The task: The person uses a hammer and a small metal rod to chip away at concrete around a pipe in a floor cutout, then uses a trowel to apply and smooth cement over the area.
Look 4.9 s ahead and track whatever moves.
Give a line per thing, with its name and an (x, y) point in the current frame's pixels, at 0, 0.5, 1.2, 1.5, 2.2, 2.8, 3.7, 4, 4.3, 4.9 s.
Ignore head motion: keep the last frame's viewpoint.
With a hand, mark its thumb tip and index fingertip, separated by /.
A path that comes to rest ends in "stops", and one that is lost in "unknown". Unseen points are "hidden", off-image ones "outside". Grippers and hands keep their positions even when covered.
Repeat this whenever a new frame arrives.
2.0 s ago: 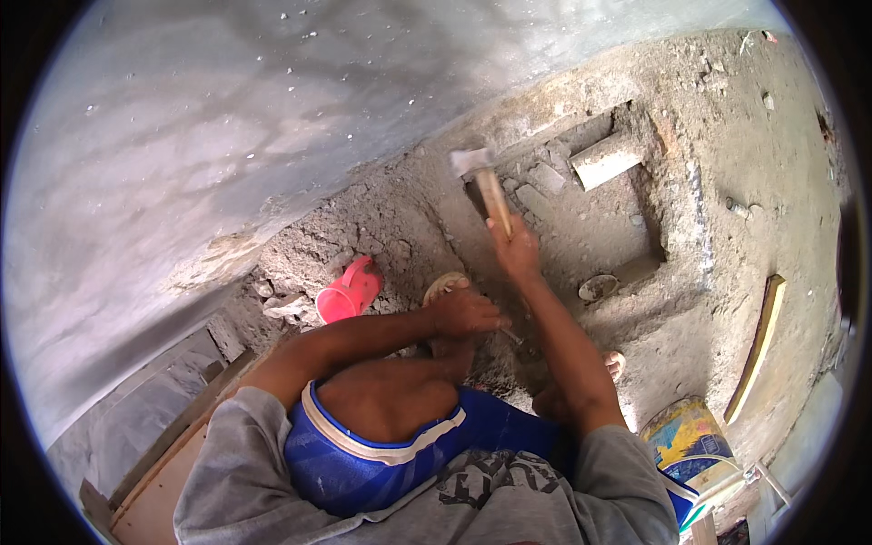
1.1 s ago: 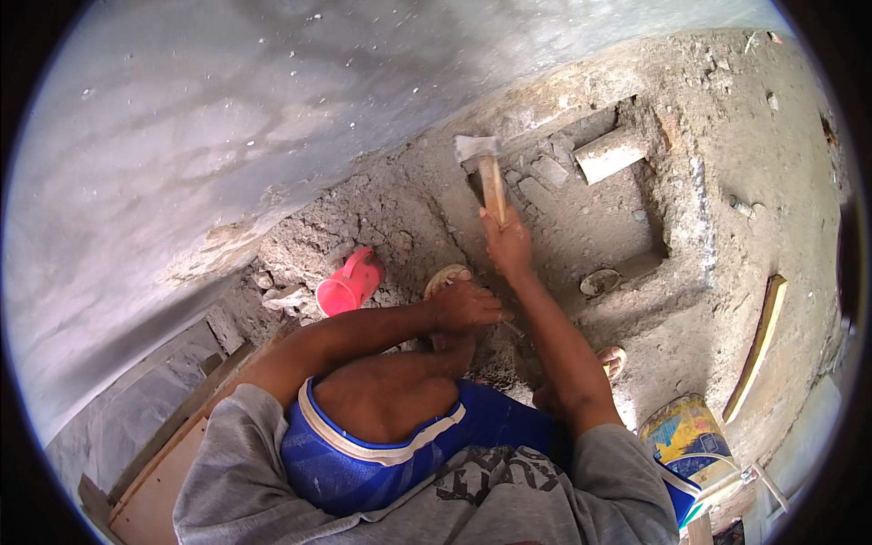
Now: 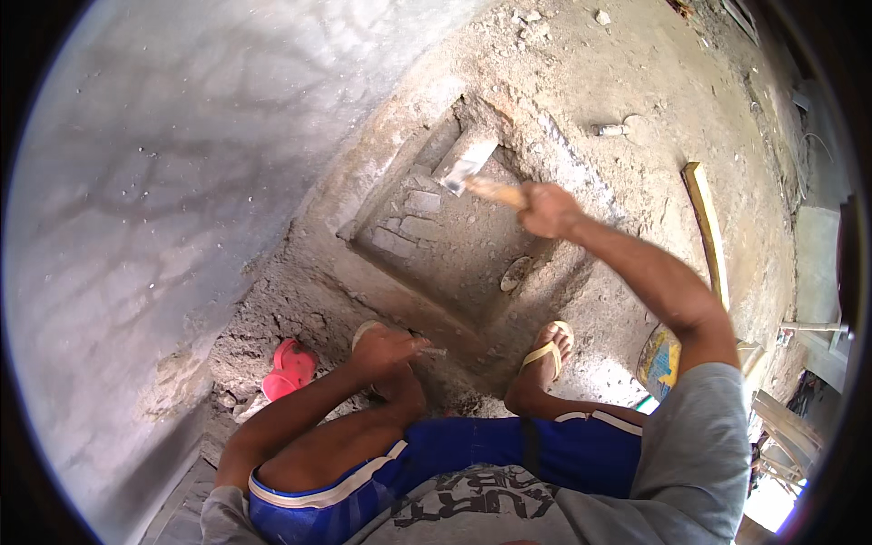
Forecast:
hatchet with wooden handle: (490, 191) (504, 169) (608, 212) (624, 246) (576, 250) (514, 251) (489, 244) (490, 234) (492, 246) (489, 209)
small metal rod: (428, 350) (219, 362) (501, 166) (519, 153) (494, 147) (490, 147) (494, 148) (493, 148) stops
left hand: (413, 358)/(427, 347) (231, 387)/(229, 360) (504, 174)/(510, 166) (513, 177)/(516, 162) (492, 154)/(491, 144) (487, 150)/(493, 145) (490, 157)/(498, 154) (493, 154)/(502, 152) stops
right hand: (527, 219)/(526, 209) (537, 189)/(539, 174) (600, 239)/(604, 235) (598, 280)/(603, 270) (576, 279)/(579, 271) (541, 266)/(544, 247) (507, 256)/(513, 239) (510, 253)/(516, 237) (510, 258)/(518, 242) (503, 235)/(513, 222)

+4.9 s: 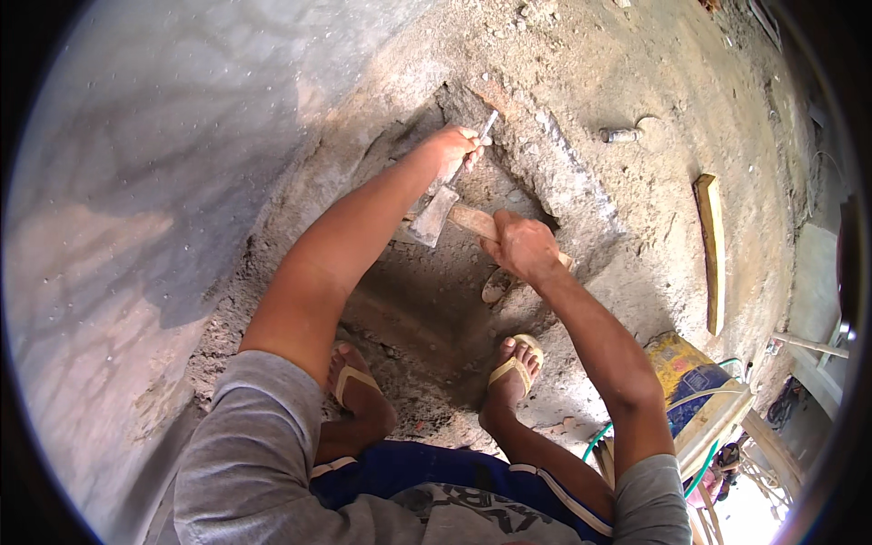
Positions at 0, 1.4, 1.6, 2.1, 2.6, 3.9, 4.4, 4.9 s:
hatchet with wooden handle: (473, 221) (511, 201) (479, 271) (463, 280) (473, 235) (477, 226) (451, 263) (446, 311)
right hand: (487, 253)/(499, 238) (523, 228)/(540, 219) (498, 282)/(508, 265) (485, 286)/(486, 272) (490, 273)/(493, 253) (496, 244)/(503, 233) (480, 277)/(479, 267) (473, 307)/(468, 299)

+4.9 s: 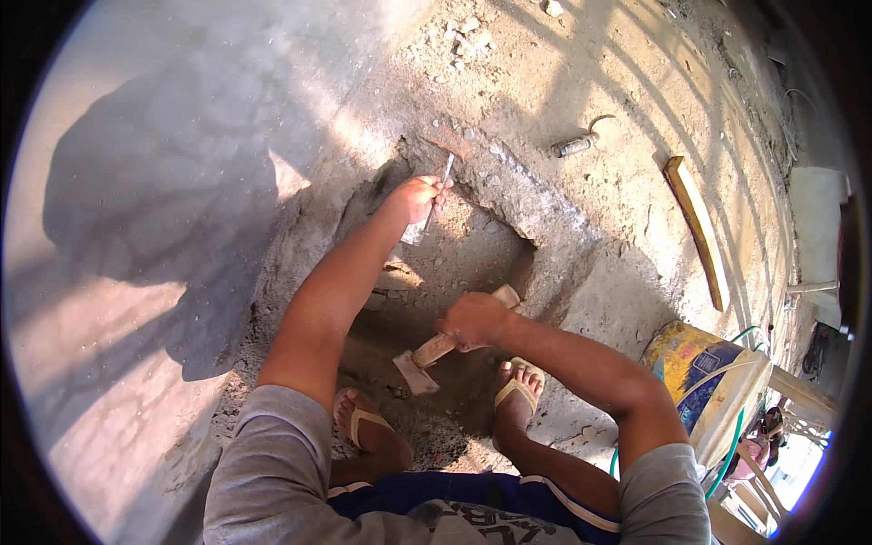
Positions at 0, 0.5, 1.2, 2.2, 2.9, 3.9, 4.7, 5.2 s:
hatchet with wooden handle: (439, 346) (449, 262) (440, 304) (440, 332) (447, 303) (472, 331) (448, 296) (422, 268)
small metal rod: (441, 184) (443, 182) (441, 182) (443, 182) (445, 178) (523, 198) (427, 170) (428, 175)
left hand: (442, 188)/(452, 185) (442, 189)/(451, 184) (442, 185)/(451, 182) (443, 186)/(453, 184) (446, 183)/(456, 178) (520, 209)/(524, 205) (426, 174)/(436, 176) (431, 179)/(441, 181)
right hand: (463, 339)/(457, 331) (476, 282)/(477, 269) (456, 331)/(456, 320) (470, 320)/(467, 311) (474, 300)/(473, 292) (498, 348)/(501, 331) (481, 310)/(481, 290) (455, 282)/(450, 275)

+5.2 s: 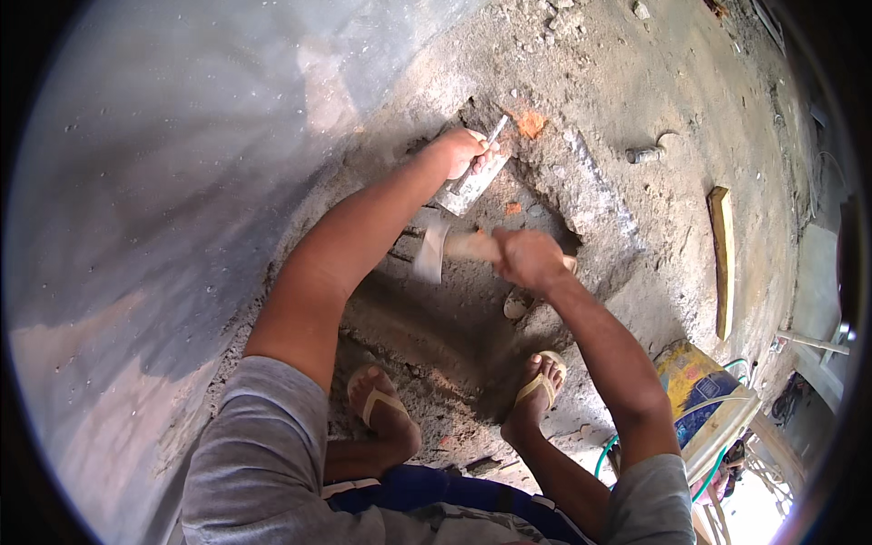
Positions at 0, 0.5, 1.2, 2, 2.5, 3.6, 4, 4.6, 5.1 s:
hatchet with wooden handle: (469, 247) (451, 250) (455, 239) (461, 284) (463, 242) (478, 228) (475, 221) (575, 387) (544, 368)
orange brick fragment: hidden hidden hidden hidden hidden hidden hidden (501, 109) (584, 89)
left hand: (489, 151)/(497, 155) (489, 152)/(497, 153) (485, 153)/(494, 154) (486, 155)/(494, 155) (485, 152)/(494, 152) (488, 153)/(496, 152) (486, 136)/(493, 134) (495, 93)/(496, 117) (590, 92)/(570, 108)
right hand: (503, 269)/(497, 259) (483, 265)/(485, 256) (488, 260)/(487, 246) (497, 269)/(487, 258) (503, 263)/(496, 246) (505, 262)/(503, 243) (509, 242)/(506, 230) (599, 404)/(603, 395) (558, 390)/(566, 379)

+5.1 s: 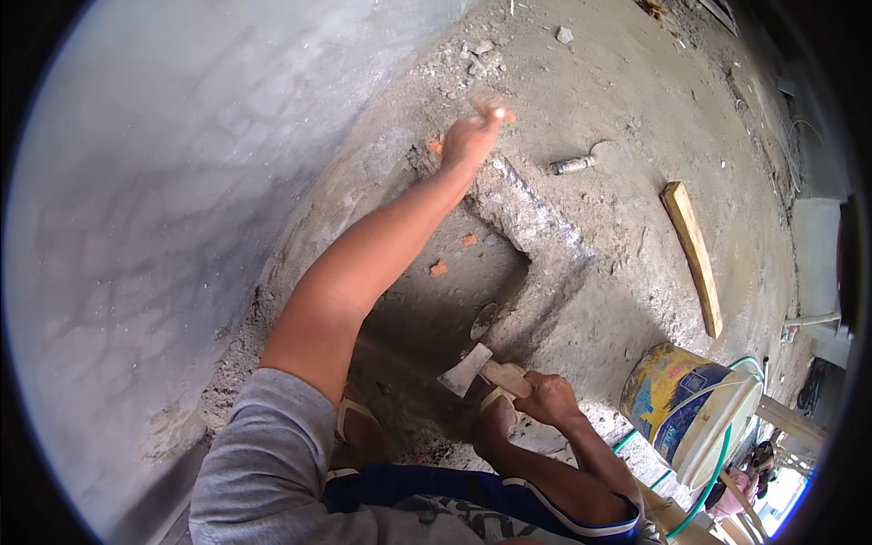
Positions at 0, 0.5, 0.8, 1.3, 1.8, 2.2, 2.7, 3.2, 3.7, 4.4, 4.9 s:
hatchet with wooden handle: (504, 377) (512, 361) (515, 370) (521, 378) (526, 365) (536, 323) outside (479, 134) (426, 228) (399, 335) (384, 328)
small metal rod: hidden hidden (437, 208) (485, 203) (470, 194) (441, 240) (367, 398) (380, 390) (404, 383) stops
orange brick fragment: (507, 117) (592, 103) stops
left hand: (500, 117)/(492, 136) (430, 228)/(433, 223) (443, 211)/(441, 193) (486, 213)/(485, 194) (473, 199)/(462, 179) (444, 250)/(436, 233) (354, 416)/(363, 396) (375, 407)/(374, 387) (389, 404)/(392, 381) (388, 408)/(390, 385) (384, 405)/(385, 380)
right hand: (520, 398)/(528, 386) (515, 389)/(519, 385) (516, 400)/(519, 395) (519, 407)/(522, 404) (522, 396)/(520, 391) (532, 358)/(535, 346) (483, 63)/(504, 26) (504, 172)/(517, 153) (467, 237)/(463, 236) (428, 291)/(423, 283) (424, 293)/(412, 287)

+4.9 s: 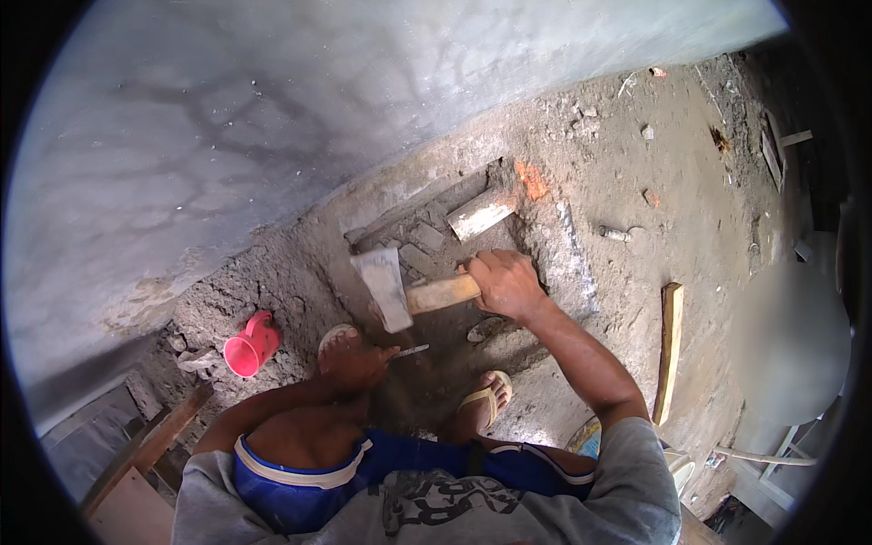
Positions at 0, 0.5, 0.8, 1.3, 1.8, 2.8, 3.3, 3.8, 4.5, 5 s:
hatchet with wooden handle: (433, 294) (428, 272) (540, 189) (538, 183) (512, 181) (529, 175) (538, 178) (528, 173) (476, 198) (475, 211)
left hand: (385, 366)/(394, 343) (384, 366)/(398, 344) (381, 347)/(390, 322) (390, 362)/(404, 342) (391, 366)/(407, 345) (392, 357)/(406, 339) (411, 358)/(409, 351) (400, 364)/(399, 350) (384, 365)/(397, 347) (387, 365)/(393, 346)
right hand: (482, 281)/(478, 271) (477, 259)/(477, 249) (536, 219)/(543, 215) (530, 213)/(541, 211) (529, 210)/(538, 210) (535, 208)/(542, 200) (542, 209)/(551, 206) (537, 203)/(544, 201) (502, 226)/(508, 215) (501, 219)/(510, 209)

